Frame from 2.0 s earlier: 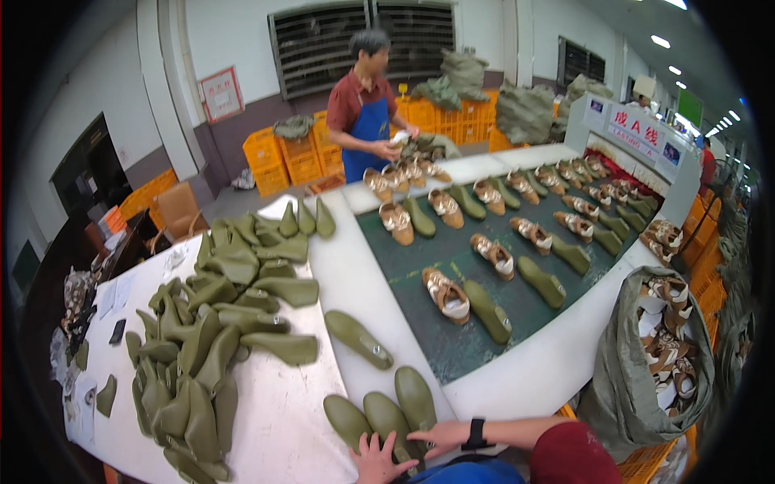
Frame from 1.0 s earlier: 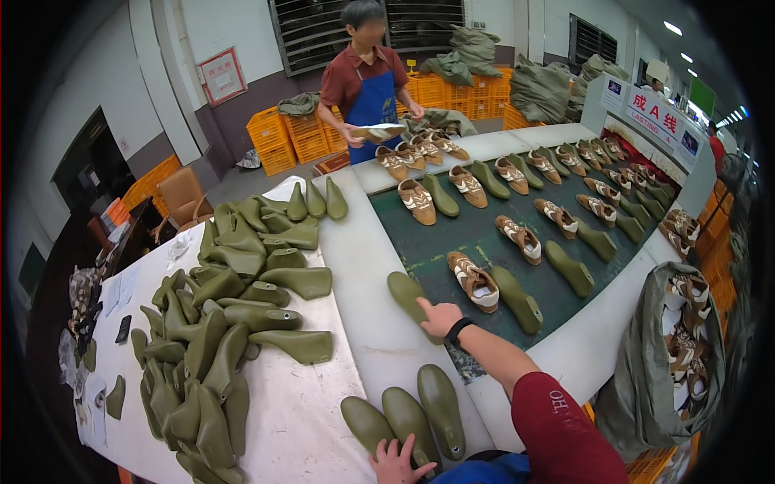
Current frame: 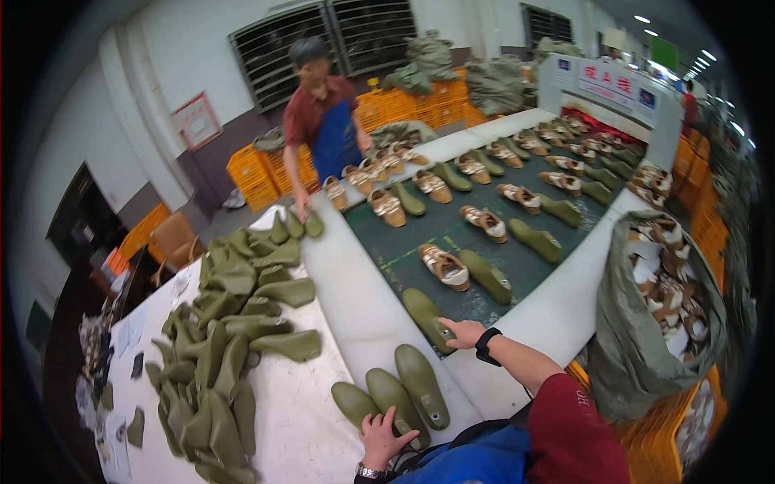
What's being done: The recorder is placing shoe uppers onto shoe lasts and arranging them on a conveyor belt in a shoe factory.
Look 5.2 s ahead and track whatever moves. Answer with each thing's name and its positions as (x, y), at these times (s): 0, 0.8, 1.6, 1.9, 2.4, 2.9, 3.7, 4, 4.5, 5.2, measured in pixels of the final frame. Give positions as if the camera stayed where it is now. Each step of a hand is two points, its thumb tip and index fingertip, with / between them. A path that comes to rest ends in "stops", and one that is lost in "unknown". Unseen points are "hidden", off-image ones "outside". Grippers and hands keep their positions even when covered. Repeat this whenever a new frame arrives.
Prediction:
green shoe last: (427, 318) (458, 307) stops
brown and white shoe upper: hidden hidden (704, 290) (711, 229) (533, 271) (445, 328) (477, 338) (483, 331) (479, 324) (472, 347)
left hand: (419, 435)/(394, 410) (413, 428)/(390, 404) (500, 403)/(498, 374) (480, 414)/(478, 385) (485, 381)/(463, 348) (456, 358)/(398, 330) (456, 353)/(445, 340) (444, 343)/(425, 318) (466, 346)/(474, 333) (458, 366)/(451, 366)
right hand: (450, 344)/(442, 320) (645, 348)/(640, 347) (702, 312)/(702, 310) (714, 274)/(721, 268) (587, 276)/(571, 274) (482, 354)/(478, 326) (496, 343)/(481, 337) (493, 349)/(480, 350) (486, 340)/(483, 323) (474, 359)/(467, 344)

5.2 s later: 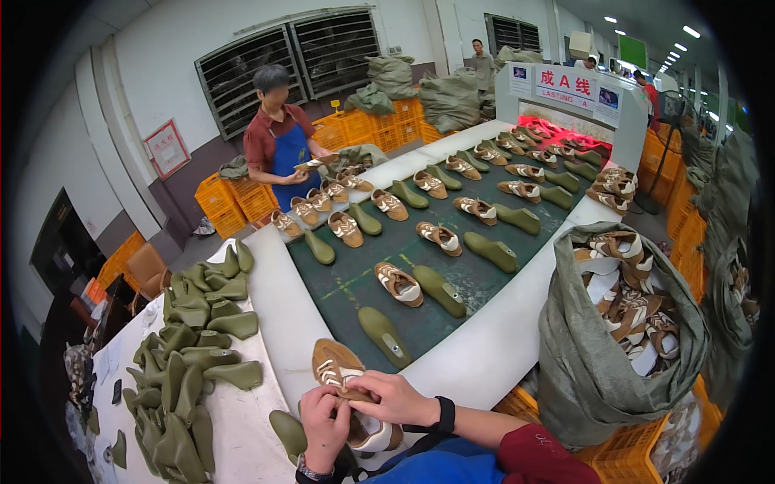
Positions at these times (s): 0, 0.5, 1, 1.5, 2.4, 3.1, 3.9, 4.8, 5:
green shoe last: (352, 422) (352, 422) (352, 422) (352, 422) (352, 422) (353, 390) (354, 390) (331, 386) (331, 386)
green shoe last: (314, 421) (314, 421) (314, 421) (314, 421) (314, 421) (336, 418) stops
green shoe last: (289, 436) (289, 436) (289, 436) (289, 436) (289, 436) (292, 434) (309, 428) stops
brown and white shoe upper: (351, 390) (347, 385) (351, 344) (337, 301) (340, 295) stops
green shoe last: (236, 374) (236, 374) (236, 374) (236, 374) (236, 374) (236, 374) (236, 374) (255, 341) (248, 337)
left hand: (348, 403)/(340, 403) (353, 395)/(345, 387) (339, 453)/(323, 434) (360, 459)/(339, 440) (340, 452)/(312, 437) (317, 448)/(289, 434) (264, 414)/(254, 396) (256, 347)/(251, 357) (238, 360)/(238, 355)
right hand: (354, 401)/(349, 386) (377, 436)/(379, 420) (367, 355)/(372, 347) (349, 320)/(345, 314) (362, 405)/(351, 389) (358, 416)/(349, 401) (368, 410)/(359, 396) (373, 420)/(363, 407) (368, 418)/(358, 406)

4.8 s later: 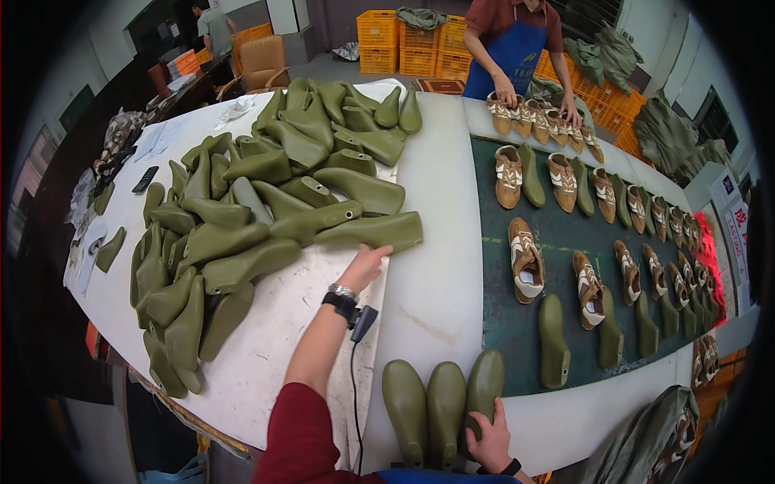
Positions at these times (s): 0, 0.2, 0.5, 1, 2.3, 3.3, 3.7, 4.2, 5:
green shoe last: (375, 231) (381, 232) (381, 235) (393, 234) (382, 259) (378, 269) (381, 224) (414, 180) (414, 180)
green shoe last: (363, 191) (363, 191) (363, 191) (363, 191) (292, 335) (351, 413) stops
green shoe last: (315, 221) (315, 221) (315, 221) (315, 221) (315, 221) (315, 221) (315, 221) (307, 238) (385, 219)
left hand: (379, 246)/(355, 245) (350, 260)/(348, 245) (345, 222)/(342, 196) (404, 232)/(382, 220) (238, 342)/(225, 329) (328, 273)/(329, 252) (367, 234)/(359, 222) (336, 244)/(338, 239) (284, 271)/(288, 240)
right hand: (468, 433)/(472, 416) (466, 429)/(469, 413) (465, 426)/(470, 409) (461, 432)/(465, 415) (453, 414)/(456, 398) stops

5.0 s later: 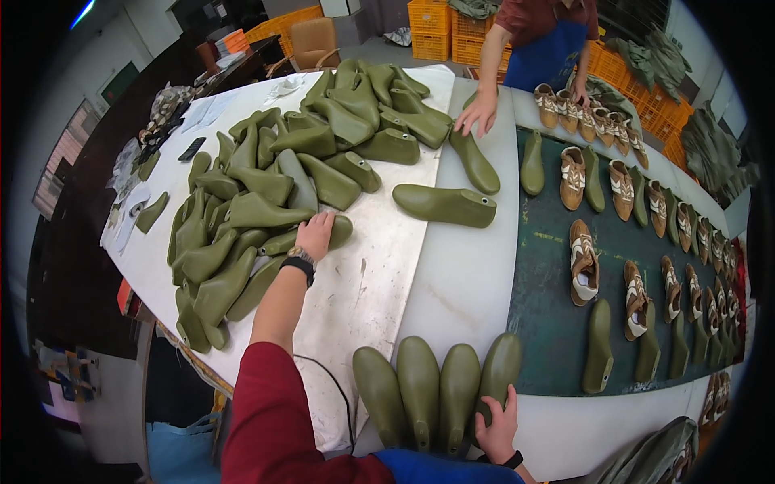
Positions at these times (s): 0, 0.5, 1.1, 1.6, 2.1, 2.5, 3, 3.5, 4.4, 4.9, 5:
green shoe last: (499, 379) (499, 379) (499, 379) (499, 379) (499, 379) (499, 379) (489, 373) (491, 368) (536, 306) (543, 314) (543, 314)
green shoe last: (308, 237) (304, 245) (374, 266) (338, 363) (346, 370) stops
green shoe last: (254, 290) (254, 290) (254, 290) (254, 290) (256, 304) (270, 331) (284, 348) (308, 345) (310, 351) stops
left hand: (330, 245)/(337, 214) (300, 262)/(304, 233) (378, 277)/(365, 237) (344, 381)/(320, 345) (278, 303)/(266, 285) (286, 332)/(281, 318) (293, 371)/(270, 340) (324, 371)/(298, 345) (349, 394)/(330, 369) (346, 393)/(328, 369) (343, 391)/(325, 368)
right hand: (479, 417)/(485, 400) (476, 415)/(481, 399) (476, 406)/(481, 390) (480, 396)/(486, 380) (483, 396)/(488, 379) (482, 395)/(488, 378) (470, 393)/(477, 376) (472, 400)/(495, 371) (525, 335)/(548, 310) (538, 363)/(555, 340) (585, 399)/(595, 381)

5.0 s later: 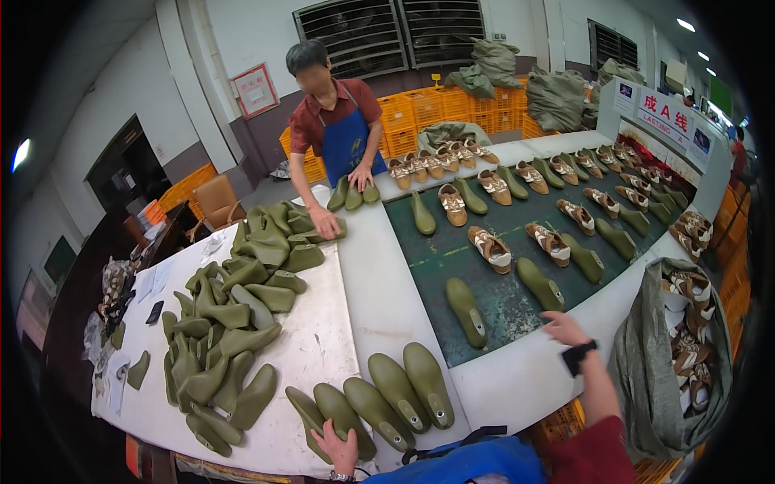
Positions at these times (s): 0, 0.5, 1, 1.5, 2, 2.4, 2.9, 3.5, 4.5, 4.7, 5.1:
brown and white shoe upper: hidden hidden hidden (608, 356) (539, 324) (541, 336) (545, 339) (539, 360) (509, 359) (500, 294) (476, 262)
left hand: (354, 433)/(330, 421) (355, 426)/(331, 415) (367, 426)/(342, 412) (542, 384)/(557, 333) (531, 355)/(520, 337) (523, 340)/(521, 330) (525, 339)/(534, 324) (528, 385)/(538, 374) (503, 361)/(502, 347) (482, 355)/(477, 324) (425, 438)/(410, 416)

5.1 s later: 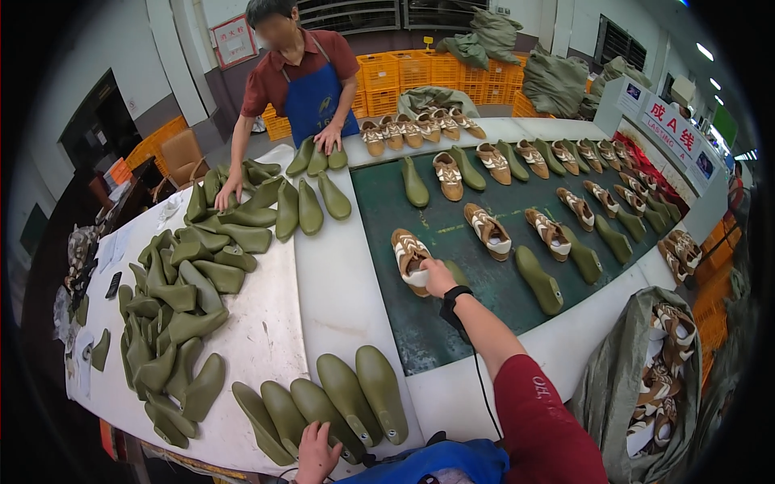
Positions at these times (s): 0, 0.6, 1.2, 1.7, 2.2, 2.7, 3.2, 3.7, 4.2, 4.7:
green shoe last: (381, 393) (383, 397) (429, 377) (385, 392) (401, 392) stops
green shoe last: (349, 398) (352, 401) (397, 377) (356, 401) stops
green shoe last: (286, 417) (286, 417) (281, 420) (297, 419) (312, 401) stops
green shoe last: (260, 422) (260, 422) (260, 422) (266, 419) (281, 417) stops
green shoe last: (205, 387) (205, 387) (205, 387) (205, 387) (205, 387) (232, 393) (261, 405) stops
green shoe last: (174, 417) (174, 417) (174, 417) (174, 417) (174, 417) (174, 417) (172, 412) (172, 410) (198, 403) (247, 385)
left hand: (342, 445)/(328, 424) (358, 430)/(320, 407) (313, 416)/(288, 397) (302, 430)/(265, 418) (266, 403)/(239, 383) (240, 409)/(227, 391) (178, 398)/(158, 393) (193, 407)/(175, 414) (199, 413)/(188, 410) (178, 396)/(161, 389)
right hand: (425, 285)/(421, 271) (373, 422)/(373, 392) (405, 389)/(419, 367) (386, 419)/(391, 400) (390, 415)/(404, 398) (388, 419)/(402, 404) (386, 418)/(401, 404) (401, 414)/(416, 402) (401, 416)/(417, 404) (402, 409)/(418, 398)

